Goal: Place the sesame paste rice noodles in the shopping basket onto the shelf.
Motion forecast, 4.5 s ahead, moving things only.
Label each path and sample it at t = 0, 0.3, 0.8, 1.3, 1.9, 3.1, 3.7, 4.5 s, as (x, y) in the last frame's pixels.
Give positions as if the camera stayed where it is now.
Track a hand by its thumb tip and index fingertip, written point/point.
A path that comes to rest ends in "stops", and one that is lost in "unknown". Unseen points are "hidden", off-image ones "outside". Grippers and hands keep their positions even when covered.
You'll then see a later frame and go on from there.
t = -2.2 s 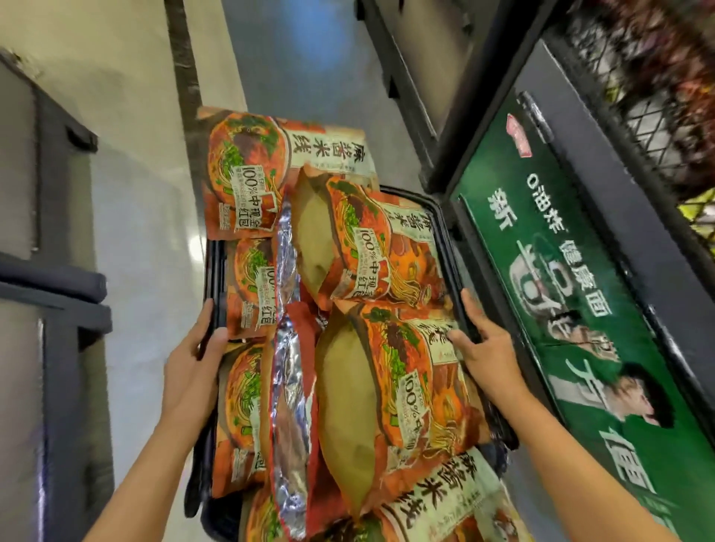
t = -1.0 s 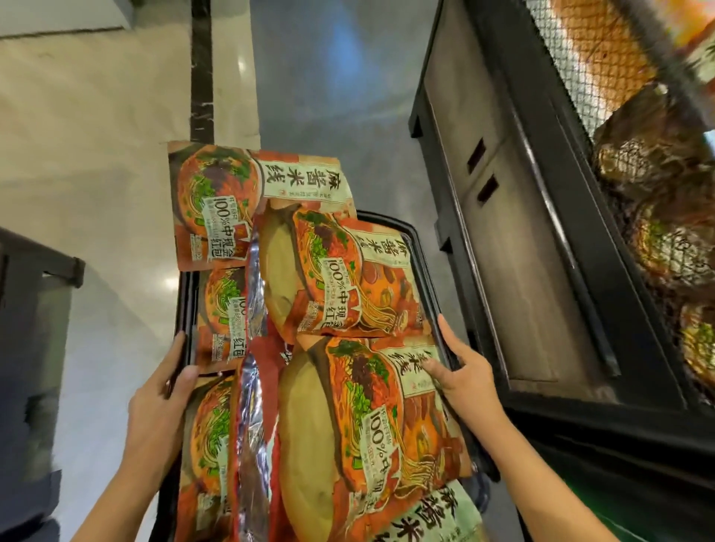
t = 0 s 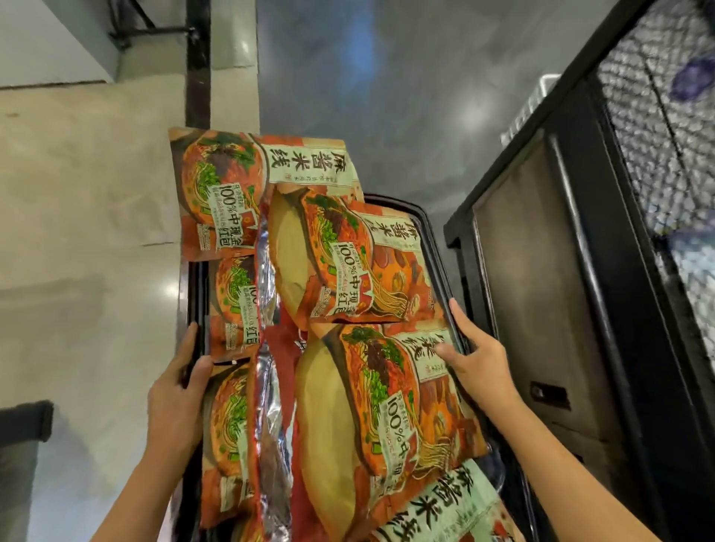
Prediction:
black shopping basket: (330, 374) (329, 256) (329, 162) (316, 142) (312, 135) stops
orange sesame paste rice noodle pack: (352, 257) (344, 149) (339, 83) (323, 73) (329, 68) (329, 68) (326, 69) (325, 6)
orange sesame paste rice noodle pack: (385, 425) (377, 283) (361, 174) (346, 161) (343, 117) (343, 117) (340, 110) (352, 51)
red Liuzhou snail rice noodle pack: (267, 274) (273, 150) (293, 80) (279, 77) (278, 60) stops
red Liuzhou snail rice noodle pack: (277, 430) (286, 288) (300, 174) (293, 168) (293, 122) stops
orange sesame paste rice noodle pack: (441, 516) (430, 371) (395, 241) (377, 226) (357, 206) stops
left hand: (202, 356)/(194, 319) (219, 197)/(211, 199) (262, 110)/(249, 122) (252, 110)/(241, 116) (250, 46)/(220, 68) (335, 39)/(324, 8) (340, 68)/(332, 63) outside/(343, 21)
right hand: (430, 347)/(447, 299) (413, 226)/(431, 188) (383, 130)/(400, 117) (368, 115)/(384, 103) (387, 80)/(414, 104) (360, 120)/(359, 181) (350, 108)/(358, 165) (378, 30)/(373, 103)

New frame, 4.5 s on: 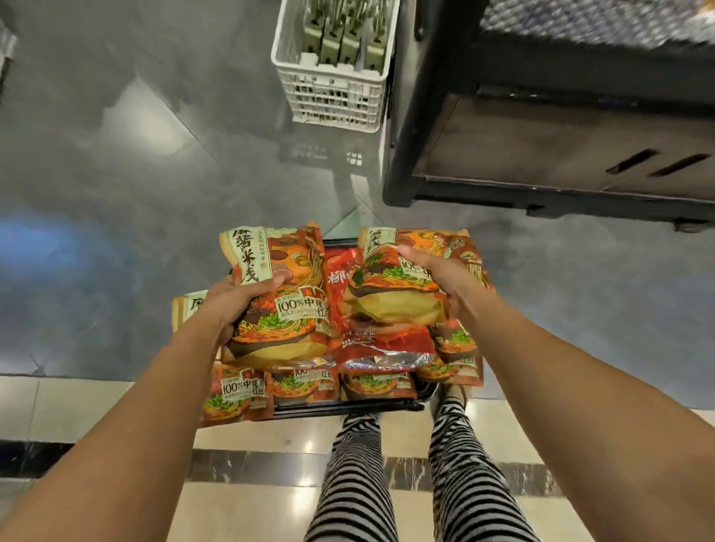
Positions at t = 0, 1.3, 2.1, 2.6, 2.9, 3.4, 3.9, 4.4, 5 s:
orange sesame paste rice noodle pack: (279, 296) hidden hidden outside outside outside outside outside outside
orange sesame paste rice noodle pack: (404, 277) hidden hidden outside outside outside outside outside outside

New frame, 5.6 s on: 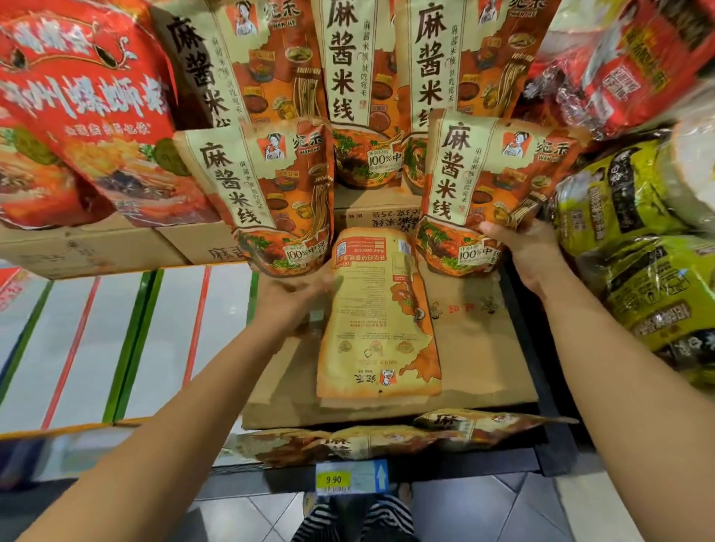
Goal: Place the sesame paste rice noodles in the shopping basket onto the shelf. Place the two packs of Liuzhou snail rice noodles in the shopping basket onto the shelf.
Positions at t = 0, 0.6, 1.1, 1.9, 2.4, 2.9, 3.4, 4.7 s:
orange sesame paste rice noodle pack: (266, 198) (266, 198) (266, 198) (266, 198) (266, 198) (266, 198) (252, 200) hidden
orange sesame paste rice noodle pack: (378, 315) (375, 300) (404, 224) (397, 203) (390, 194) (383, 196) (377, 200) hidden
left hand: (339, 273)/(318, 289) (357, 321)/(329, 303) (346, 252)/(363, 199) (382, 190)/(365, 191) (372, 168)/(359, 163) (346, 170)/(307, 150) (279, 237)/(253, 239) outside
right hand: (481, 226)/(483, 211) (482, 240)/(490, 224) (481, 237)/(491, 226) (474, 222)/(480, 207) (483, 207)/(484, 196) (474, 218)/(504, 203) (466, 242)/(536, 250) outside

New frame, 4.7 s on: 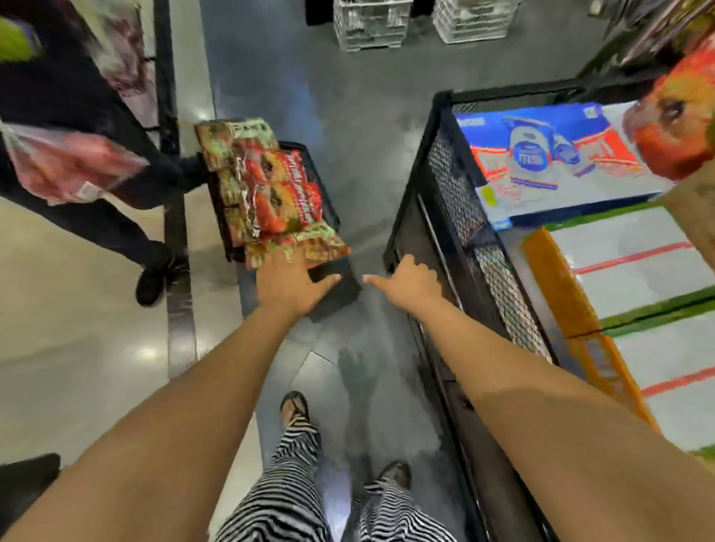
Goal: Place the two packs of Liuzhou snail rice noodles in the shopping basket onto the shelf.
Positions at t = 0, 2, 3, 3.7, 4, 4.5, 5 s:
red Liuzhou snail rice noodle pack: (274, 170) (233, 126) (208, 136) (252, 32) (362, 25) (617, 118) outside
red Liuzhou snail rice noodle pack: (285, 209) (262, 173) (247, 134) (332, 23) (483, 34) outside outside
left hand: (339, 271)/(301, 247) (236, 148)/(226, 146) (219, 176)/(211, 182) (266, 77)/(245, 78) (357, 68)/(331, 69) (574, 154)/(575, 133) (695, 215)/(702, 200)
right hand: (362, 274)/(407, 265) (266, 184)/(293, 217) (261, 150)/(277, 171) (353, 79)/(370, 84) (489, 115)/(508, 119) outside outside

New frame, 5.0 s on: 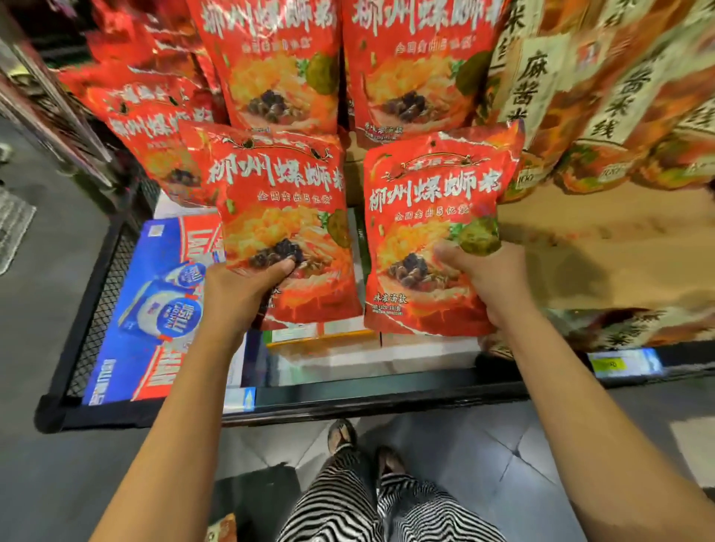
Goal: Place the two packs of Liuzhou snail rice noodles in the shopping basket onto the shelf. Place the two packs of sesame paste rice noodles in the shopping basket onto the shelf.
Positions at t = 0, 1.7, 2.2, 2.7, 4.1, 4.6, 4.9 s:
red Liuzhou snail rice noodle pack: (279, 224) (289, 156) (290, 166) (293, 165) (303, 175) stops
red Liuzhou snail rice noodle pack: (438, 231) hidden hidden (437, 158) (426, 154) stops
left hand: (290, 262)/(277, 257) (281, 160)/(269, 144) (285, 166)/(263, 151) (282, 175)/(269, 157) (246, 293)/(190, 284) outside outside

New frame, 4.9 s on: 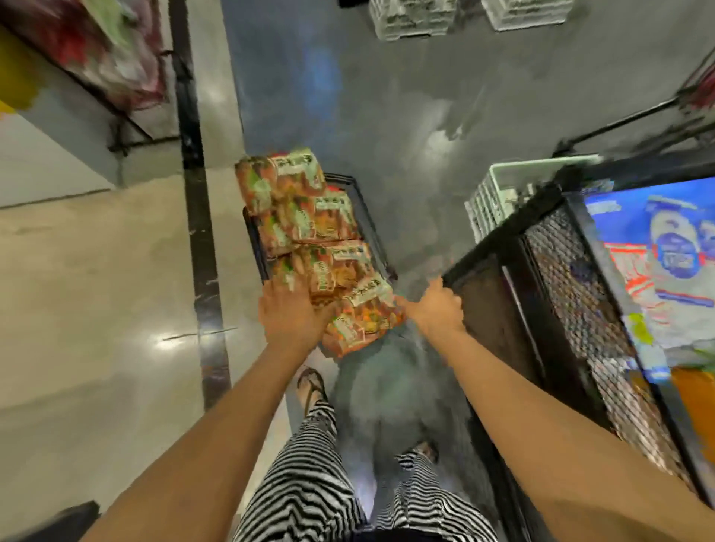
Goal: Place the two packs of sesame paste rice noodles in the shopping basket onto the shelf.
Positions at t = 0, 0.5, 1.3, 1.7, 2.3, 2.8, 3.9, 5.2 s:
orange sesame paste rice noodle pack: (316, 218) (316, 218) (316, 218) (322, 219) (322, 222) (331, 196) (568, 467) outside
orange sesame paste rice noodle pack: (360, 316) (360, 316) (360, 316) (355, 302) (352, 299) (356, 282) outside hidden
left hand: (336, 298)/(292, 265) (302, 273)/(276, 246) (313, 225)/(306, 196) (324, 224)/(310, 194) (320, 229)/(313, 224) (321, 206)/(319, 192) (539, 487)/(545, 448) outside
right hand: (394, 296)/(432, 287) (367, 319)/(378, 337) (360, 303)/(377, 330) (350, 291)/(368, 313) (337, 291)/(349, 307) (343, 276)/(358, 285) outside unknown

